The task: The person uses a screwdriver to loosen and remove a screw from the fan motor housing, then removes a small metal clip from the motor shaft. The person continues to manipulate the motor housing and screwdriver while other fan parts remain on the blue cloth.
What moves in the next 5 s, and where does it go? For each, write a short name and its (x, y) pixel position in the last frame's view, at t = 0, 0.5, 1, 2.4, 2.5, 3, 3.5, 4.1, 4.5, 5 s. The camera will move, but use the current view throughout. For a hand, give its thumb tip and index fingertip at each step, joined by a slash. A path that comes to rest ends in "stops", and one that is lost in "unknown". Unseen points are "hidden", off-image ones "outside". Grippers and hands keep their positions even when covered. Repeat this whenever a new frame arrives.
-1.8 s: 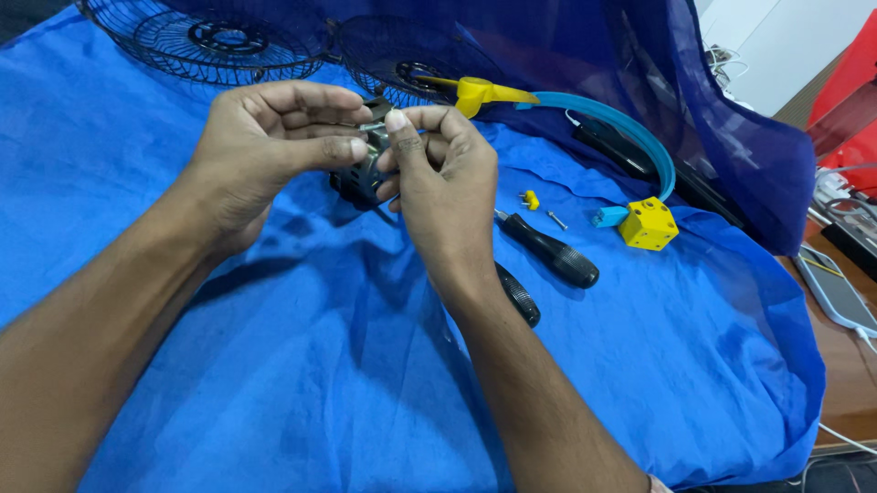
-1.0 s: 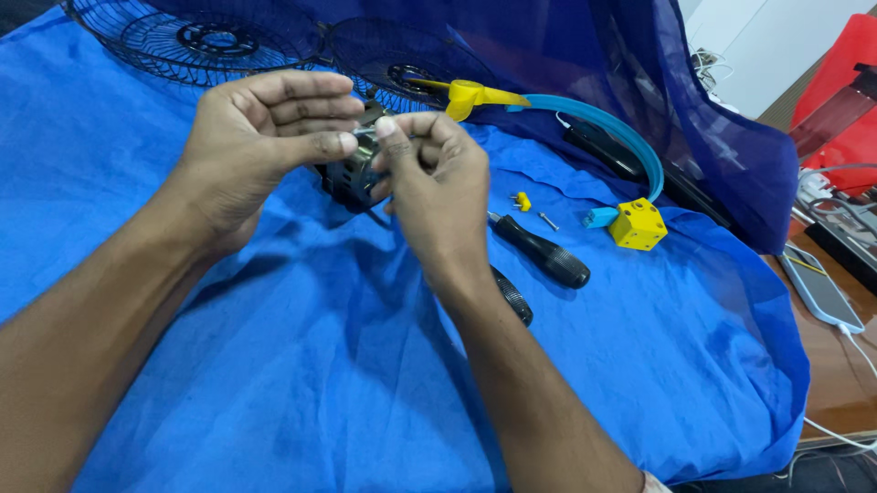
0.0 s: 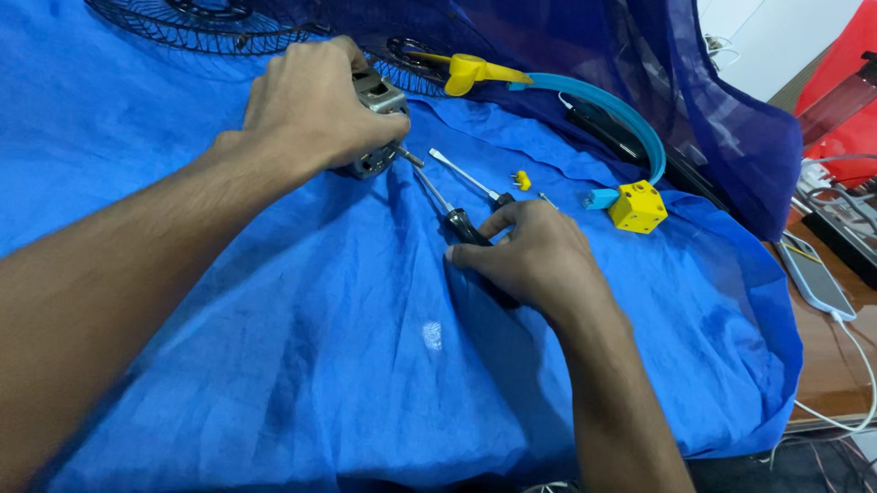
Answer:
metal fan motor: (367, 126) (310, 98) (303, 105) (301, 108) (302, 106) (304, 107) (307, 110) (313, 116) (309, 115) (304, 109)
black-handled Phillips screwdriver: (469, 236) (479, 197) (446, 180) (408, 182) (409, 181) (409, 179) (408, 187) (410, 197) (416, 182) (435, 168)
left hand: (388, 124)/(357, 73) (347, 93)/(297, 46) (341, 118)/(294, 45) (335, 123)/(291, 53) (334, 120)/(290, 51) (333, 122)/(296, 53) (333, 128)/(297, 56) (339, 139)/(304, 66) (338, 132)/(299, 62) (334, 122)/(294, 59)
right hand: (455, 258)/(490, 242) (470, 195)/(468, 219) (456, 174)/(450, 198) (397, 189)/(409, 209) (398, 189)/(410, 209) (394, 181)/(401, 205) (419, 179)/(387, 208) (416, 184)/(392, 230) (431, 180)/(396, 205) (434, 175)/(432, 173)

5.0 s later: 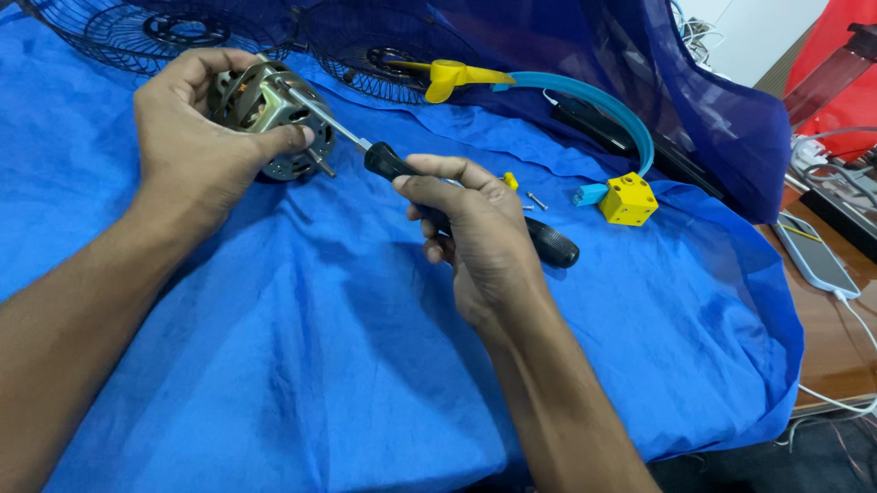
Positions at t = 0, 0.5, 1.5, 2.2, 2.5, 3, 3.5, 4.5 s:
left hand: (307, 131)/(259, 69) (302, 129)/(253, 71) (304, 122)/(254, 70) (305, 120)/(242, 62) (306, 118)/(247, 62) (308, 124)/(252, 69) stops
right hand: (407, 177)/(407, 175) (405, 175)/(430, 149) (401, 189)/(442, 151) (417, 167)/(431, 163) (444, 172)/(420, 192) (437, 172)/(418, 204) (448, 169)/(427, 200) (441, 170)/(426, 197)

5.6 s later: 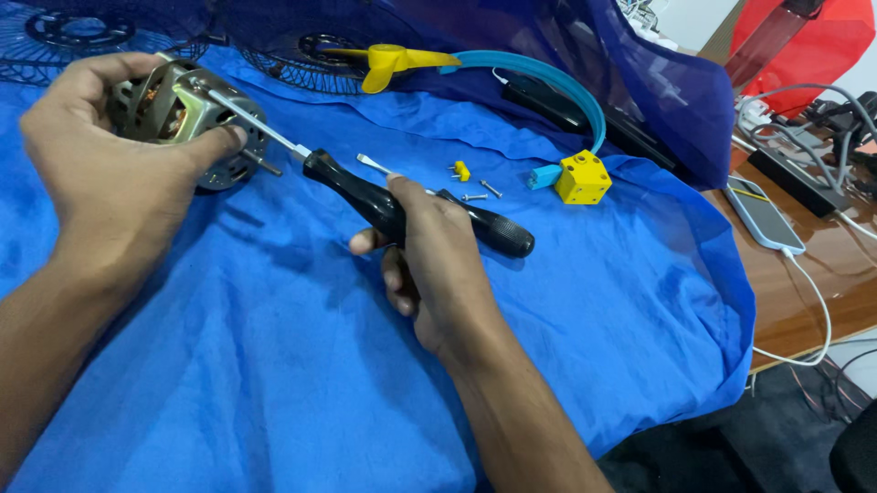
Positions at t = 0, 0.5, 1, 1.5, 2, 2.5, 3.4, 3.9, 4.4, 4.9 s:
metal fan motor: (189, 120) (186, 127) (188, 130) (200, 130) (201, 127) (207, 131) (202, 127) (202, 132) (196, 126) (190, 128)
black-handled Phillips screwdriver: (338, 179) (348, 181) (352, 179) (370, 165) (362, 162) (380, 153) (379, 151) (372, 136) (367, 139) (363, 142)
left hand: (232, 125)/(158, 73) (231, 126)/(159, 78) (232, 129)/(161, 84) (244, 132)/(178, 83) (242, 126)/(178, 79) (256, 139)/(187, 80) (253, 139)/(191, 80) (248, 139)/(189, 86) (241, 130)/(184, 83) (234, 128)/(177, 82)
right hand: (391, 177)/(374, 200) (395, 176)/(380, 199) (372, 194)/(396, 164) (382, 187)/(434, 141) (438, 159)/(416, 177) (450, 146)/(442, 161) (407, 154)/(454, 133) (423, 116)/(421, 139) (410, 121)/(406, 151) (408, 117)/(416, 116)

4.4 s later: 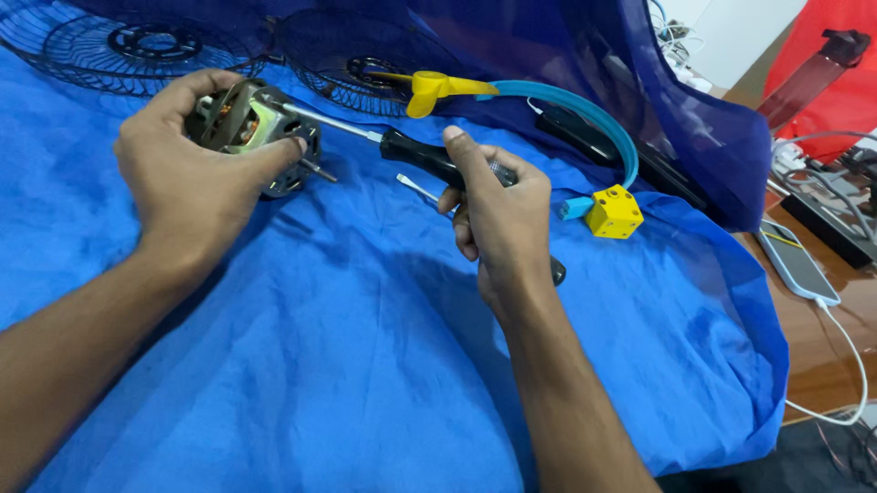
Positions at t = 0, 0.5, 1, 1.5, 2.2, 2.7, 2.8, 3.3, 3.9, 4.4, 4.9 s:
right hand: (456, 136)/(449, 164) (455, 133)/(459, 132) (457, 142)/(445, 145) (444, 147)/(433, 149) (441, 150)/(434, 145) (444, 149)/(435, 148) (444, 149)/(435, 148) (444, 146)/(434, 147) (442, 147)/(434, 146) (443, 149)/(433, 148) (429, 150)/(441, 128)

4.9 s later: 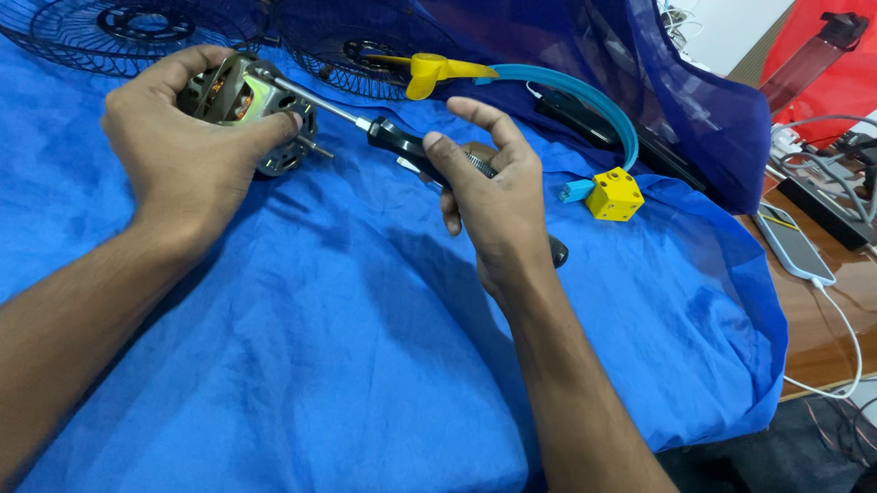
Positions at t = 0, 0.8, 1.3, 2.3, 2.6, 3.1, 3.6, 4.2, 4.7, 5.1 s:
black-handled Phillips screwdriver: (401, 142) (411, 142) (413, 142) (416, 131) (410, 135) (410, 143) (413, 142) (404, 146) (409, 134) (413, 127)
left hand: (291, 111)/(246, 75) (290, 112)/(243, 66) (287, 110)/(237, 61) (288, 109)/(233, 58) (283, 108)/(232, 61) (283, 110)/(232, 61) (285, 111)/(232, 62) (285, 110)/(229, 65) (283, 111)/(233, 66) (286, 112)/(237, 68)
right hand: (431, 132)/(442, 111) (445, 139)/(452, 136) (454, 131)/(448, 144) (445, 140)/(450, 125) (459, 128)/(448, 134) (475, 131)/(447, 145) (463, 134)/(449, 142) (464, 133)/(435, 153) (478, 124)/(462, 126) (476, 112)/(458, 170)

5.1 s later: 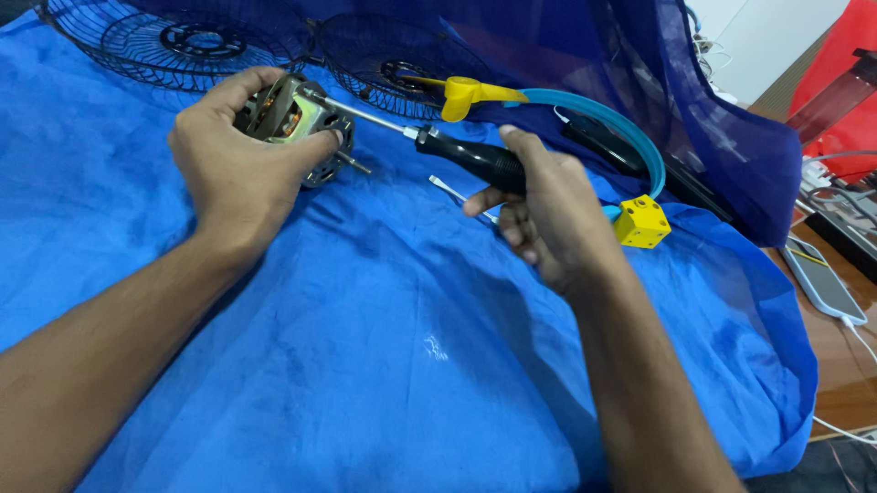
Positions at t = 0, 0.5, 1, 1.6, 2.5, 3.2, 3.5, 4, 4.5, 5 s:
metal fan motor: (296, 126) (296, 124) (295, 125) (288, 121) (289, 124) (282, 120) (282, 119) (284, 117) (280, 115) (282, 123)
black-handled Phillips screwdriver: (447, 148) (454, 112) (450, 110) (433, 118) (437, 115) (428, 116) (422, 119) stops
left hand: (332, 133)/(291, 93) (331, 127)/(287, 86) (329, 128)/(285, 85) (318, 116)/(275, 86) (322, 116)/(278, 85) (314, 110)/(269, 81) (313, 108)/(268, 80) (314, 108)/(270, 79) (311, 106)/(271, 79) (315, 112)/(277, 88)
right hand: (508, 135)/(487, 189) (491, 92)/(482, 96) (482, 104)/(490, 89) (460, 125)/(469, 114) (461, 122)/(471, 114) (449, 124)/(462, 116) (444, 126)/(457, 114) (445, 126)/(455, 114) (436, 129)/(449, 120) (452, 117)/(470, 75)

